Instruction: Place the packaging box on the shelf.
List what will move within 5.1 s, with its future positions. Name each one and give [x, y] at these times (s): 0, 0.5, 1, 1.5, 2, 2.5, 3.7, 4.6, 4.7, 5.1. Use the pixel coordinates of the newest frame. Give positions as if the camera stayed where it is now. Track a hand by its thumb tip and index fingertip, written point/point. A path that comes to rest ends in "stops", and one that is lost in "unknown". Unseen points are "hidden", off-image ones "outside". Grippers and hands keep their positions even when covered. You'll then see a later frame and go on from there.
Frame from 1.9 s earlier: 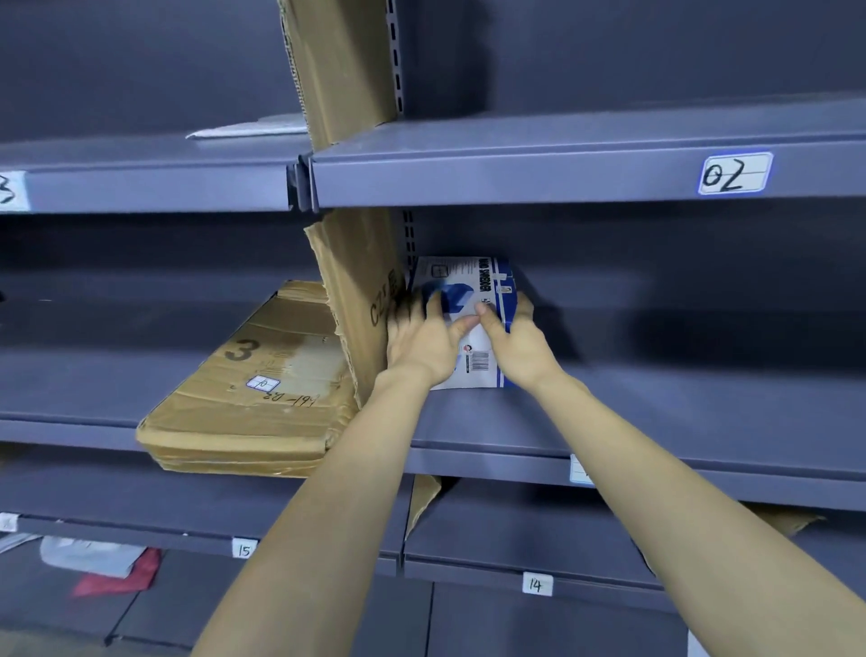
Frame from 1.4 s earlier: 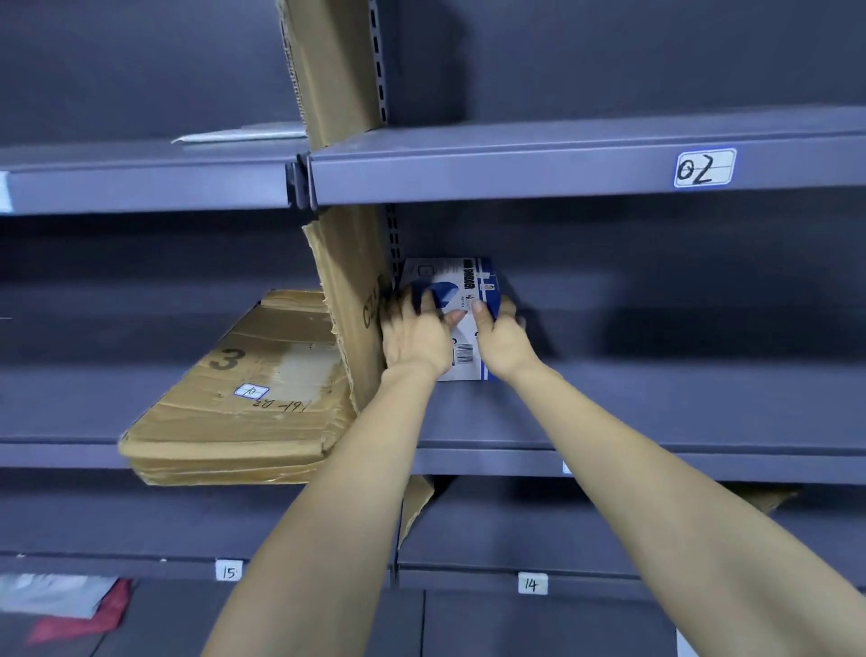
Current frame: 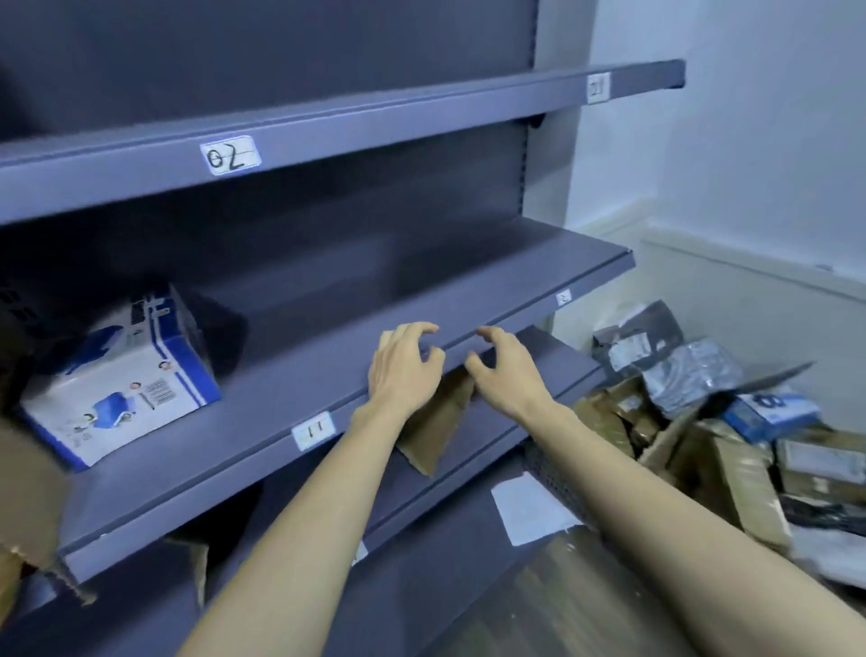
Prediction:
blue speaker box: [771, 413] [771, 413] [771, 413] [771, 413] [781, 416] [829, 393] outside [845, 230] [817, 233] [706, 234]
left hand: [430, 346]/[434, 324] [690, 390]/[702, 367] [818, 371]/[810, 387] [776, 386]/[779, 383] [760, 399]/[757, 405] [810, 390]/[815, 385] outside outside/[839, 216] [843, 220]/[813, 219] [728, 230]/[699, 227]
right hand: [469, 355]/[478, 329] [754, 415]/[761, 399] [858, 401]/outside [803, 402]/[809, 408] [773, 422]/[776, 433] [832, 398]/[836, 412] outside outside outside/[854, 233] [767, 222]/[742, 231]

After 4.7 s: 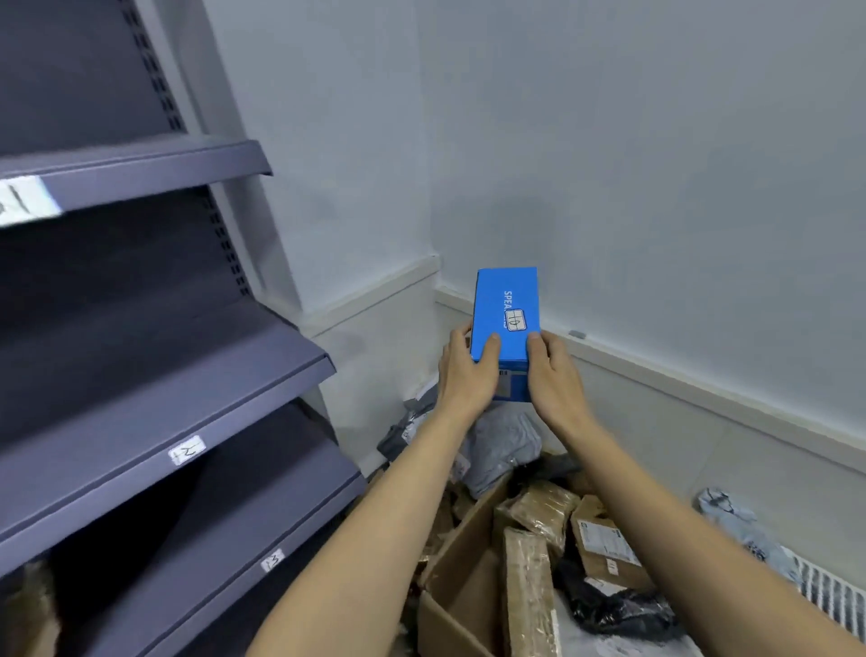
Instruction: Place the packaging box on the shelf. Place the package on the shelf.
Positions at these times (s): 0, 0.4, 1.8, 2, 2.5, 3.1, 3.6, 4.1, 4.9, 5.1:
blue speaker box: [506, 331] [298, 384] outside outside outside outside outside outside outside outside
left hand: [498, 331]/[482, 324] [277, 392]/[259, 382] outside outside outside outside outside outside [224, 71]/[226, 76] [356, 105]/[352, 119]
right hand: [533, 336]/[523, 339] [324, 380]/[323, 381] outside outside outside outside outside outside/[24, 97] [232, 114]/[255, 99] [381, 137]/[396, 121]

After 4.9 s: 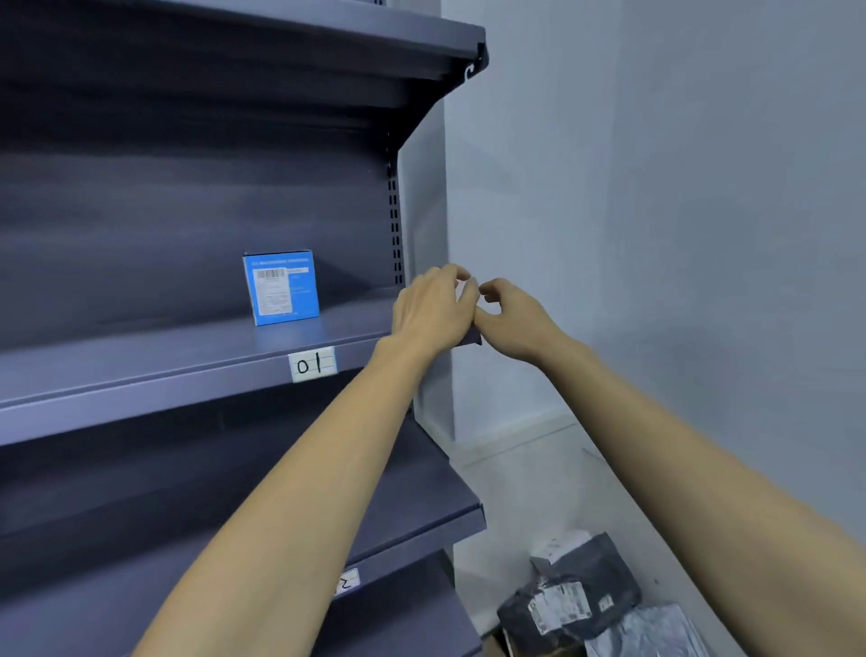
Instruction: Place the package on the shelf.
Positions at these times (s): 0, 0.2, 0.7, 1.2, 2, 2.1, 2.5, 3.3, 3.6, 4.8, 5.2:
black bubble mailer with white label: hidden outside outside outside outside outside [808, 627] [858, 509] [751, 393] outside hidden
left hand: [470, 276]/[465, 273] [570, 301]/[558, 305] [785, 616]/[771, 622] outside outside outside [775, 593]/[778, 585] [823, 482]/[815, 432] [729, 386]/[707, 348] unknown
right hand: [467, 304]/[481, 287] [590, 328]/[601, 309] outside outside outside outside outside outside [808, 406]/[828, 366] unknown

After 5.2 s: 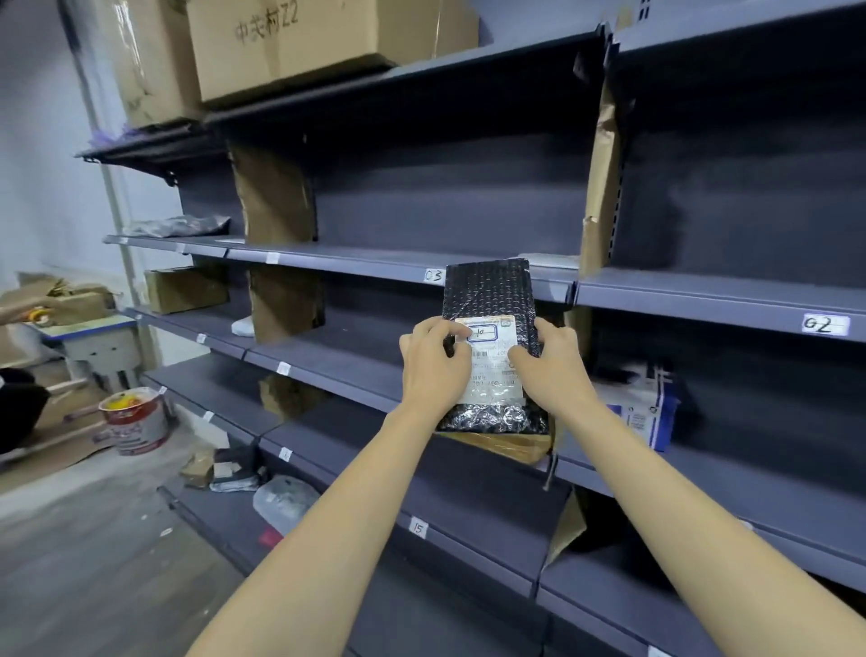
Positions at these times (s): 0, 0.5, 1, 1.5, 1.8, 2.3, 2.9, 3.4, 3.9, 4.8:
black bubble mailer with white label: [492, 347] [346, 285] [246, 276] [181, 264] [162, 257] [134, 279] [165, 293] [206, 303] [219, 331] [364, 387]
left hand: [458, 348]/[475, 340] [317, 284]/[327, 276] [219, 269]/[223, 256] [159, 260]/[162, 250] [139, 252]/[143, 247] [111, 273]/[110, 266] [150, 286]/[151, 283] [190, 297]/[196, 293] [199, 324]/[204, 316] [344, 371]/[344, 366]
right hand: [519, 346]/[515, 334] [363, 284]/[361, 270] [253, 282]/[258, 272] [190, 266]/[191, 257] [163, 257]/[173, 248] [138, 277]/[148, 268] [166, 288]/[171, 282] [190, 298]/[208, 292] [207, 324]/[219, 319] [344, 382]/[366, 379]

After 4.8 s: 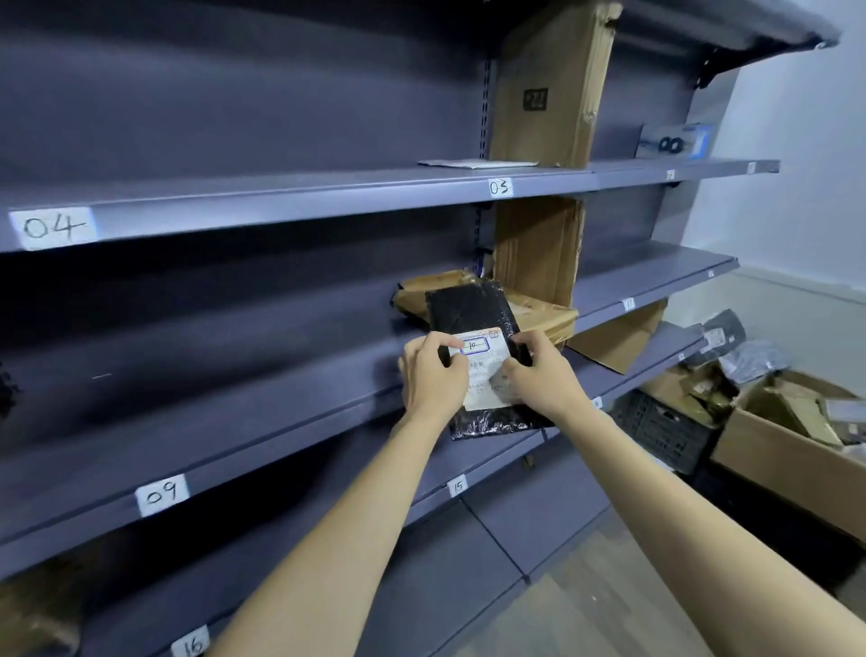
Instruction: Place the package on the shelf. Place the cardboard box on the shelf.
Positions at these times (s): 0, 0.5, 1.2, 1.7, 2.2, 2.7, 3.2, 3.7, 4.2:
black bubble mailer with white label: [484, 359] [478, 309] [464, 308] [464, 310] [465, 309] [471, 301] [466, 299] [466, 299] hidden
left hand: [454, 358]/[465, 347] [465, 300]/[478, 296] [465, 303]/[454, 299] [459, 306]/[449, 304] [464, 305]/[451, 304] [476, 292]/[462, 292] [555, 291]/[554, 283] [695, 339]/[692, 334] [821, 369]/[817, 366]
right hand: [507, 357]/[512, 339] [495, 301]/[499, 291] [483, 300]/[484, 307] [486, 304]/[490, 298] [492, 298]/[492, 289] [493, 289]/[494, 279] [573, 291]/[568, 286] [737, 345]/[737, 340] outside

